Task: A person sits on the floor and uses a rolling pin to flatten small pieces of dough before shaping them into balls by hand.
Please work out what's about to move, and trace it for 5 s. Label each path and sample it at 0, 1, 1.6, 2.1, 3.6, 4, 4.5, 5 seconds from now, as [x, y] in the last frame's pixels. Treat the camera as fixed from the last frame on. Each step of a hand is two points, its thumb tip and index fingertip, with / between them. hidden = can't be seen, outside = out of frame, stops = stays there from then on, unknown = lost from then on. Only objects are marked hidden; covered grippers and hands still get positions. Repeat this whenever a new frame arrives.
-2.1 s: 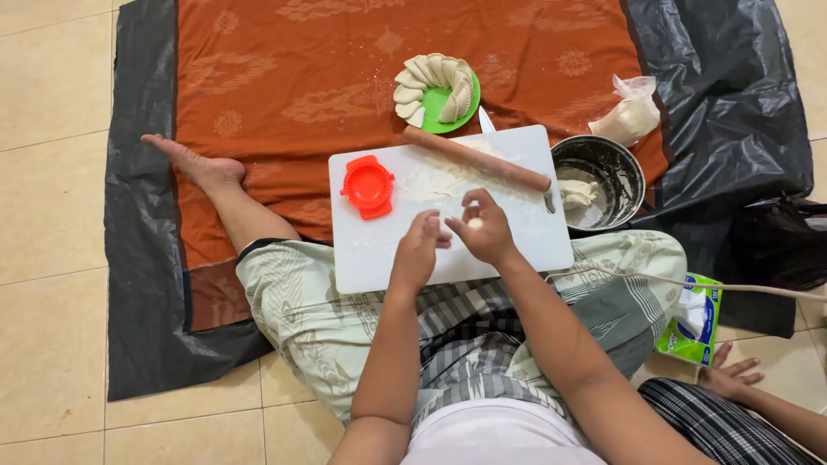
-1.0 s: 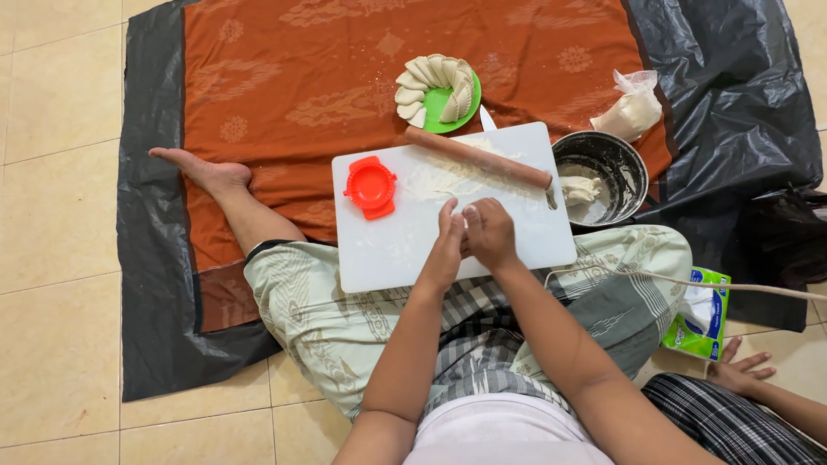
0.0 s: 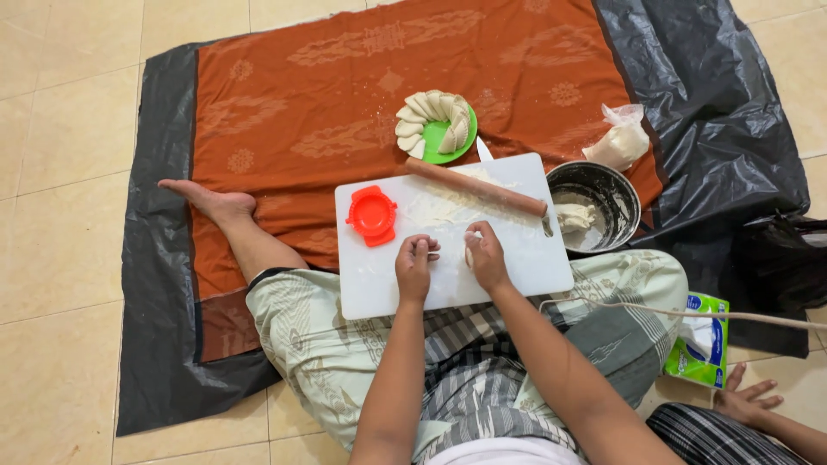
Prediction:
small piece of white dough: [473, 245] hidden [481, 245] hidden [437, 270] [462, 261] [446, 255] [450, 259]
left hand: [421, 241]/[429, 238] [431, 229]/[434, 225] [428, 237]/[434, 233] [429, 228]/[441, 247] [423, 244]/[438, 257] [435, 245]/[452, 239] [432, 248]/[438, 238] [430, 237]/[449, 240]
right hand: [468, 234]/[467, 235] [460, 235]/[450, 238] [467, 235]/[475, 242] [465, 250]/[456, 244] [446, 278]/[440, 249] [447, 257]/[450, 241] [459, 255]/[457, 228] [457, 259]/[444, 240]

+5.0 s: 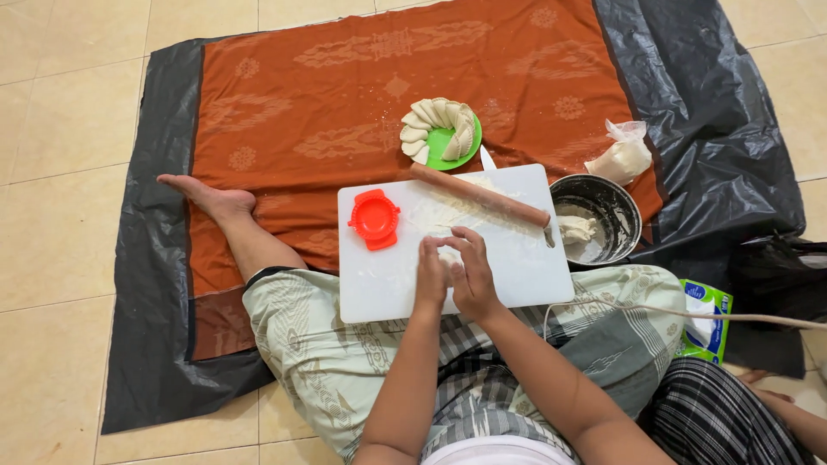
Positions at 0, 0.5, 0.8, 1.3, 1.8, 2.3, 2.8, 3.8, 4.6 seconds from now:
small piece of white dough: [447, 260] [495, 245] [477, 262] [445, 264] [486, 259] [463, 253] [449, 264] hidden [490, 267]
left hand: [429, 237]/[446, 242] [458, 251]/[461, 252] [474, 252]/[466, 237] [430, 239]/[451, 254] [470, 251]/[472, 237] [455, 255]/[459, 234] [430, 241]/[449, 250] [413, 246]/[426, 255] [430, 244]/[435, 236]
right hand: [455, 260]/[442, 240] [495, 240]/[487, 243] [493, 251]/[490, 233] [461, 277]/[450, 243] [477, 251]/[480, 232] [498, 241]/[482, 235] [460, 268]/[452, 251] [453, 272]/[446, 244] [476, 257]/[479, 248]

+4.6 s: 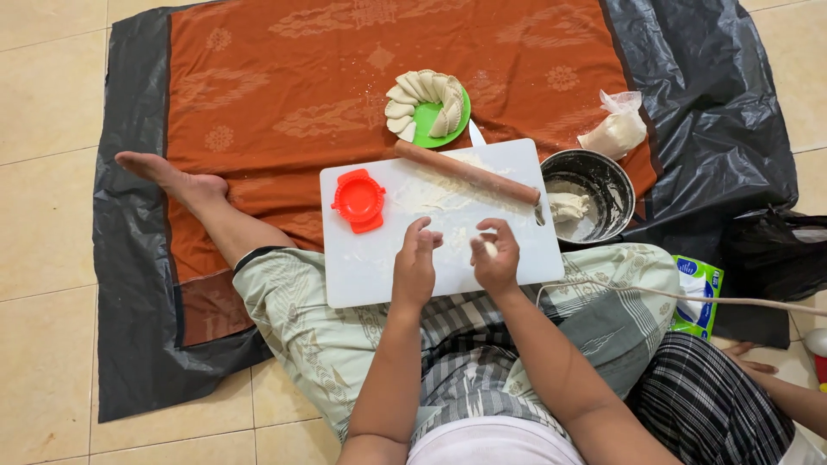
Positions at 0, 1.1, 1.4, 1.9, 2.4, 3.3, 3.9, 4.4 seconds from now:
small piece of white dough: [488, 248] [474, 234] [468, 235] [457, 235] [460, 227] [465, 212] [463, 227] [461, 238]
left hand: [425, 227]/[431, 218] [430, 232]/[454, 224] [382, 226]/[398, 219] [381, 229]/[391, 227] [379, 230]/[385, 225] stops
right hand: [474, 238]/[477, 228] [465, 224]/[477, 215] [445, 209]/[457, 211] [447, 266]/[439, 242] [420, 235]/[420, 210] [472, 217]/[466, 208] [441, 206]/[431, 195] [462, 247]/[454, 233]

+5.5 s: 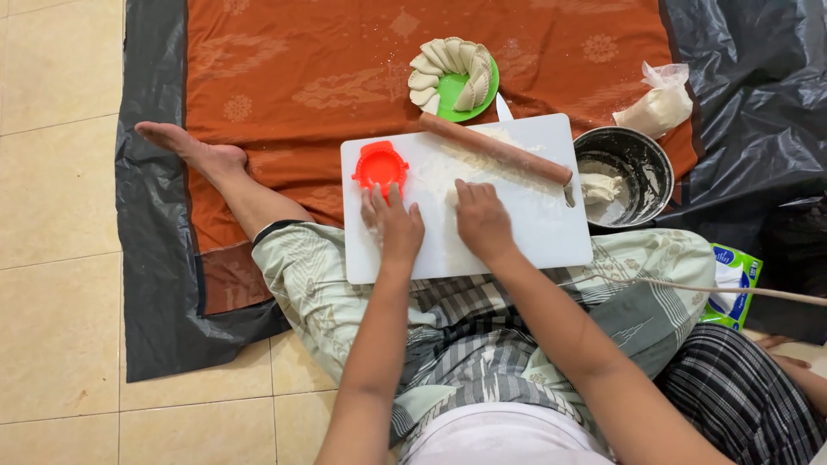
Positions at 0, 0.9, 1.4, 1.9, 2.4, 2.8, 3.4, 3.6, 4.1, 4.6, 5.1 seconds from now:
small piece of white dough: [455, 198] [448, 206] [458, 205] [468, 204] [468, 204] [468, 204] [468, 204] [468, 204] [468, 204] [468, 204] [474, 193]
wooden rolling pin: [496, 149] [496, 149] [496, 149] [503, 146] [473, 193] [474, 211] [470, 196] [467, 215] [474, 195] [489, 198] [546, 122]
red plastic dumpling mold: [380, 169] [381, 161] [378, 152] [383, 154] [374, 159] stops
left hand: [415, 207]/[396, 186] [400, 188]/[386, 160] [384, 181]/[375, 152] [388, 171]/[375, 148] [464, 168]/[439, 127] [461, 192]/[428, 168] [454, 174]/[422, 149] [449, 204]/[412, 180] [452, 173]/[412, 153] [480, 245]/[475, 237] [468, 193]/[470, 193]
right hand: [461, 204]/[457, 185] [454, 201]/[443, 192] [440, 217]/[423, 192] [527, 167]/[518, 147] [497, 192]/[498, 160] [497, 215]/[499, 179] [489, 178]/[496, 151] [496, 214]/[493, 187] [505, 171]/[515, 143] [529, 218]/[532, 195] [543, 192]/[561, 171]

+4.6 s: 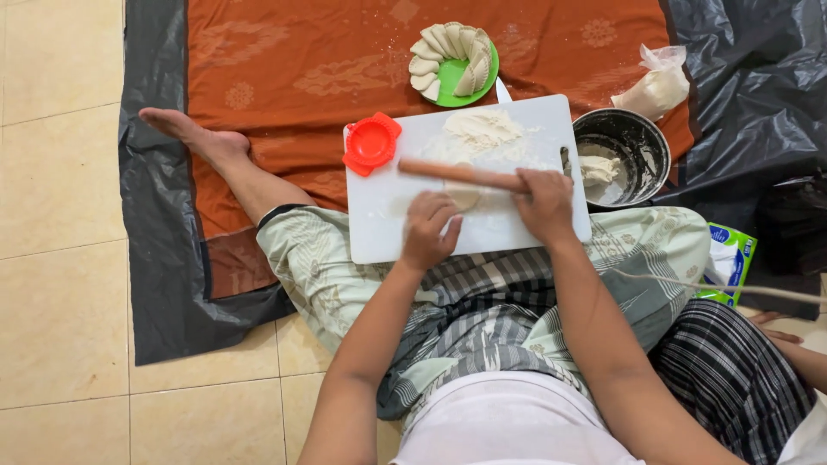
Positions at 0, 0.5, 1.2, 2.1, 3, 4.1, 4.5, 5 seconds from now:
small piece of white dough: [461, 191] [459, 166] [440, 172] [440, 172] [440, 172] [440, 172] [449, 183] [433, 162]
wooden rolling pin: [476, 177] [527, 99] [460, 187] [451, 172] [443, 188] [473, 161] [513, 107] [532, 97]
left hand: [465, 217]/[461, 210] [453, 168]/[456, 170] [443, 159]/[422, 134] [428, 142]/[397, 121] [429, 192]/[399, 165] [419, 198]/[395, 178] [444, 179]/[417, 173] [420, 162]/[415, 166]
right hand: [514, 195]/[516, 171] [526, 167]/[543, 147] [484, 168]/[503, 134] [471, 128]/[489, 108] [458, 182]/[474, 150] [505, 185]/[513, 172] [523, 162]/[542, 140] [531, 165]/[547, 147]

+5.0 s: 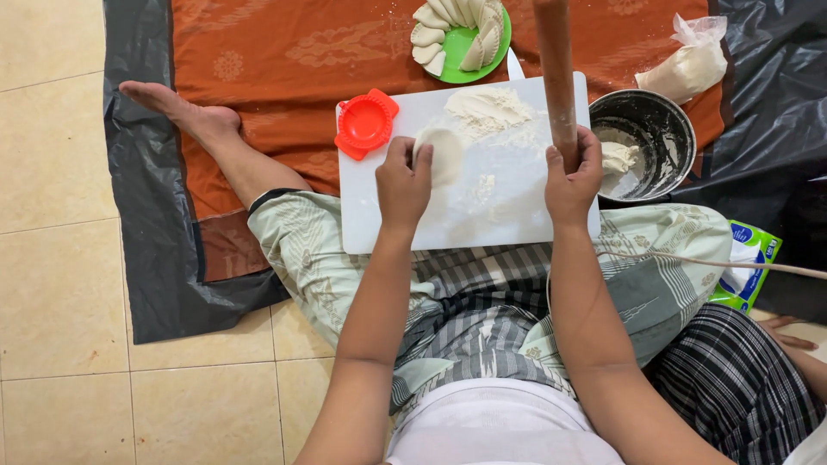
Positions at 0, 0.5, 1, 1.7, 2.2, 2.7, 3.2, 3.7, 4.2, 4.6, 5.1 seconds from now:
small piece of white dough: [439, 155] [456, 154] [456, 154] [456, 154] [456, 154] [463, 160] [463, 165] [448, 181] [445, 164] stops
wooden rolling pin: [557, 71] [476, 160] [475, 134] [465, 152] [482, 152] [487, 148] [490, 149] [489, 146] [458, 182] [448, 170] [452, 145]
left hand: [427, 147]/[422, 151] [440, 172]/[419, 146] [454, 108]/[418, 82] [449, 148]/[412, 117] [392, 152]/[387, 137] [460, 146]/[447, 128] [450, 142]/[453, 143] [464, 197]/[442, 175] [436, 150]/[411, 121] [420, 140]/[388, 115] [427, 88]/[400, 71]
right hand: [551, 150]/[571, 130] [513, 188]/[517, 163] [500, 94]/[514, 60] [488, 125]/[504, 95] [521, 174]/[526, 154] [526, 169]/[535, 155] [528, 168]/[539, 155] [529, 168]/[538, 155] [479, 168]/[489, 125] [471, 154]/[484, 109] [480, 80]/[494, 47]

